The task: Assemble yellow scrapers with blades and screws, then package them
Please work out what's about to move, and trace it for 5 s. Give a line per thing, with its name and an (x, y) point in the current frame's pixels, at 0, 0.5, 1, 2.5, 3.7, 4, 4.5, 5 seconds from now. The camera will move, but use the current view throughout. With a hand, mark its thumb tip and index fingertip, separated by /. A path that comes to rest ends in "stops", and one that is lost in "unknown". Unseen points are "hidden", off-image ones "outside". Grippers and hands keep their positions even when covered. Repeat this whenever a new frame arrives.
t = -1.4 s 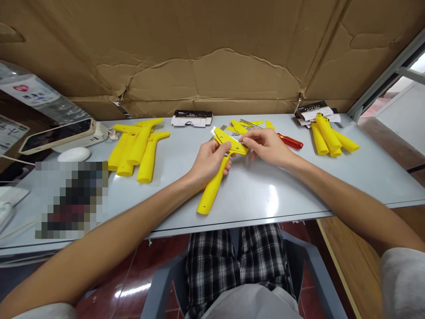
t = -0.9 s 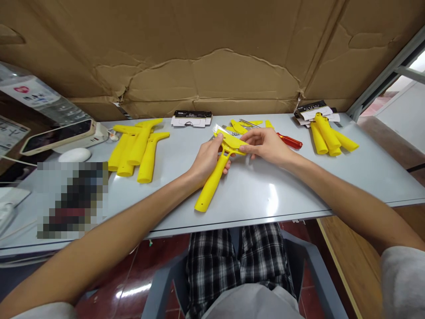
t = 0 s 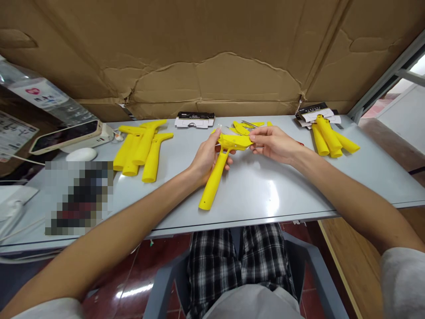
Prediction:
yellow scraper handle: (215, 178) (213, 179) (216, 183) (215, 183) (217, 186) (214, 187) (229, 183) (240, 182)
yellow clamp plate: (236, 141) (257, 136) (266, 157) (267, 158) (264, 164) (265, 166) (273, 165) (276, 158)
metal scraper blade: (227, 132) (230, 139) (229, 139) (232, 137) (232, 144) (231, 144) (236, 145) (238, 145)
left hand: (226, 124)/(230, 140) (225, 135)/(228, 145) (229, 135)/(230, 148) (233, 138)/(231, 150) (231, 143)/(232, 154) (232, 143)/(231, 155) (230, 143)/(229, 149) (229, 148)/(229, 150)
right hand: (246, 141)/(250, 137) (262, 132)/(261, 128) (235, 147)/(245, 150) (236, 141)/(247, 148) (234, 148)/(240, 157) (235, 152)/(242, 161) (244, 152)/(250, 161) (246, 145)/(253, 144)

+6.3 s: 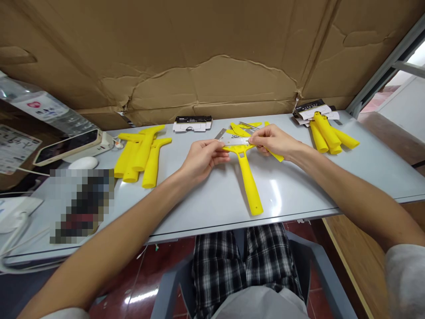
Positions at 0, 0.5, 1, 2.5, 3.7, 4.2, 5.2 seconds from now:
yellow scraper handle: (248, 178) (262, 182) (265, 178) (267, 179) (227, 179) (213, 185) (212, 181)
yellow clamp plate: (275, 154) (279, 154) (277, 154) (240, 154) (232, 144) (229, 147) (234, 140)
metal scraper blade: (236, 142) (239, 149) (239, 148) (237, 147) (229, 136) (217, 137) (222, 137)
left hand: (225, 145)/(227, 146) (232, 157)/(232, 156) (235, 158)/(233, 161) (233, 160)/(235, 161) (225, 139)/(222, 135) (234, 148)/(233, 152) (230, 139)/(232, 146)
right hand: (243, 141)/(256, 148) (245, 146)/(254, 151) (245, 142)/(253, 149) (241, 145)/(246, 137) (235, 145)/(240, 141) (230, 152)/(237, 147) (239, 146)/(240, 143)

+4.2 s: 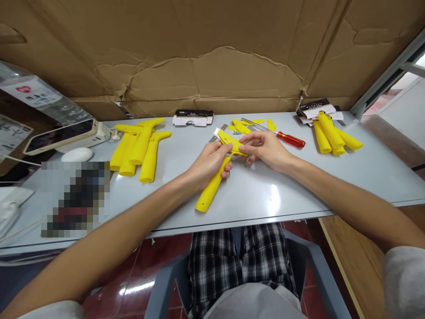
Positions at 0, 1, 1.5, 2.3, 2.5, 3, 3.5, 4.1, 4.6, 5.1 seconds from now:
yellow clamp plate: (232, 144) (237, 137) (238, 138) (251, 115) (252, 119) (251, 123) (239, 123) (235, 129) (231, 133) (233, 135)
metal scraper blade: (219, 132) (224, 133) (221, 130) (235, 138) (235, 138) (236, 140) (234, 136) (232, 136) (220, 132) (220, 132)
left hand: (237, 145)/(235, 148) (233, 135)/(235, 142) (233, 133)/(235, 143) (233, 136)/(232, 144) (231, 136)/(231, 147) (232, 138)/(231, 152) (230, 137)/(232, 145) (233, 146)/(234, 146) (239, 138)/(236, 145) (239, 138)/(234, 149)
right hand: (233, 149)/(239, 144) (242, 143)/(242, 140) (242, 140)/(245, 138) (253, 123)/(253, 122) (252, 129)/(253, 127) (248, 118)/(251, 138) (245, 124)/(250, 127) (241, 126)/(245, 131) (238, 135)/(241, 137) (234, 140)/(240, 140)

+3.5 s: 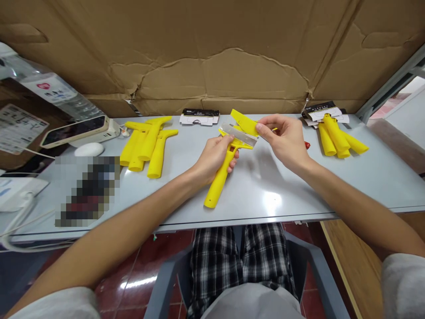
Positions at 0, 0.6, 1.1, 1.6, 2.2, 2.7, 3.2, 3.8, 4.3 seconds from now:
yellow clamp plate: (245, 123) (241, 129) (237, 133) (238, 135) (239, 137) (239, 138) (240, 141) stops
metal scraper blade: (240, 136) (238, 136) (226, 132) (226, 131) (225, 131) (227, 132) (236, 131) (241, 135) (239, 135)
left hand: (235, 137)/(237, 145) (238, 146)/(239, 145) (244, 138)/(241, 145) (245, 138)/(239, 148) (241, 137)/(238, 147) (242, 130)/(240, 149) (234, 134)/(240, 146) (241, 144)/(240, 152) (239, 145)/(239, 151)
right hand: (251, 124)/(256, 127) (247, 126)/(250, 131) (243, 135)/(246, 137) (240, 140)/(245, 140) (247, 138)/(248, 132) (247, 141)/(248, 137) (247, 143)/(242, 140) (248, 142)/(245, 138) (240, 148)/(248, 152)

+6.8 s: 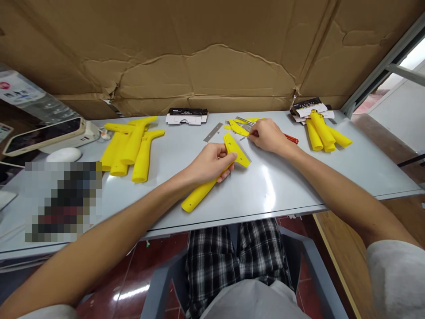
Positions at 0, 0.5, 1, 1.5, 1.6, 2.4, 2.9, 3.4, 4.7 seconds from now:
yellow scraper handle: (206, 185) (205, 187) (206, 187) (207, 189) (207, 188) (205, 181) (202, 180) (219, 154) (196, 164)
yellow clamp plate: (236, 151) (237, 154) (238, 155) (239, 155) (239, 155) (231, 142) (229, 142) (231, 141) (216, 127)
metal scraper blade: (240, 147) hidden hidden hidden hidden (234, 138) (232, 135) (233, 133) (213, 117)
small screw: (248, 135) (232, 145) (233, 146) (234, 147) (233, 147) (221, 137) (223, 138) hidden (207, 123)
left hand: (236, 156)/(233, 167) (236, 159)/(233, 168) (236, 161)/(233, 169) (237, 162)/(234, 169) (237, 161)/(234, 169) (232, 148)/(230, 154) (232, 149)/(228, 157) (227, 154)/(228, 136) (214, 144)/(210, 136)
right hand: (252, 136)/(250, 139) (234, 143)/(233, 145) (230, 149)/(235, 143) (233, 150)/(239, 135) (233, 148)/(235, 134) (233, 133)/(234, 135) (228, 154)/(242, 156) (228, 149)/(240, 151) (252, 132)/(250, 135)

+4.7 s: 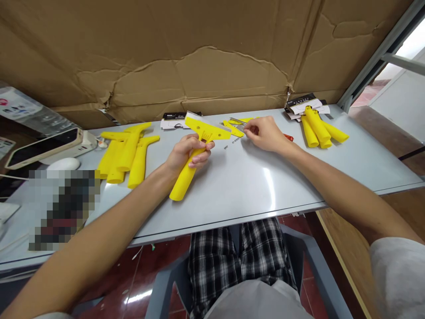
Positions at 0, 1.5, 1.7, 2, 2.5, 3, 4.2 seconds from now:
yellow scraper handle: (189, 168) (187, 168) (186, 168) (184, 166) (184, 166) (187, 169) (195, 177)
yellow clamp plate: (207, 130) (202, 127) (202, 126) (198, 125) (197, 125) (203, 128) (211, 136)
metal scraper blade: (203, 120) (198, 116) (198, 116) (193, 114) (194, 115) (199, 118) (211, 126)
small screw: (197, 127) (192, 125) (192, 125) (188, 123) (188, 123) (193, 126) (205, 134)
left hand: (205, 147)/(202, 139) (201, 144)/(199, 135) (201, 143)/(199, 135) (197, 140)/(194, 134) (200, 134)/(195, 132) (201, 144)/(199, 136) (214, 154)/(215, 154)
right hand: (246, 132)/(244, 136) (255, 126)/(250, 126) (247, 129)/(242, 131) (229, 132)/(227, 135) (232, 130)/(232, 137) (238, 125)/(237, 129) (228, 139)/(227, 143)

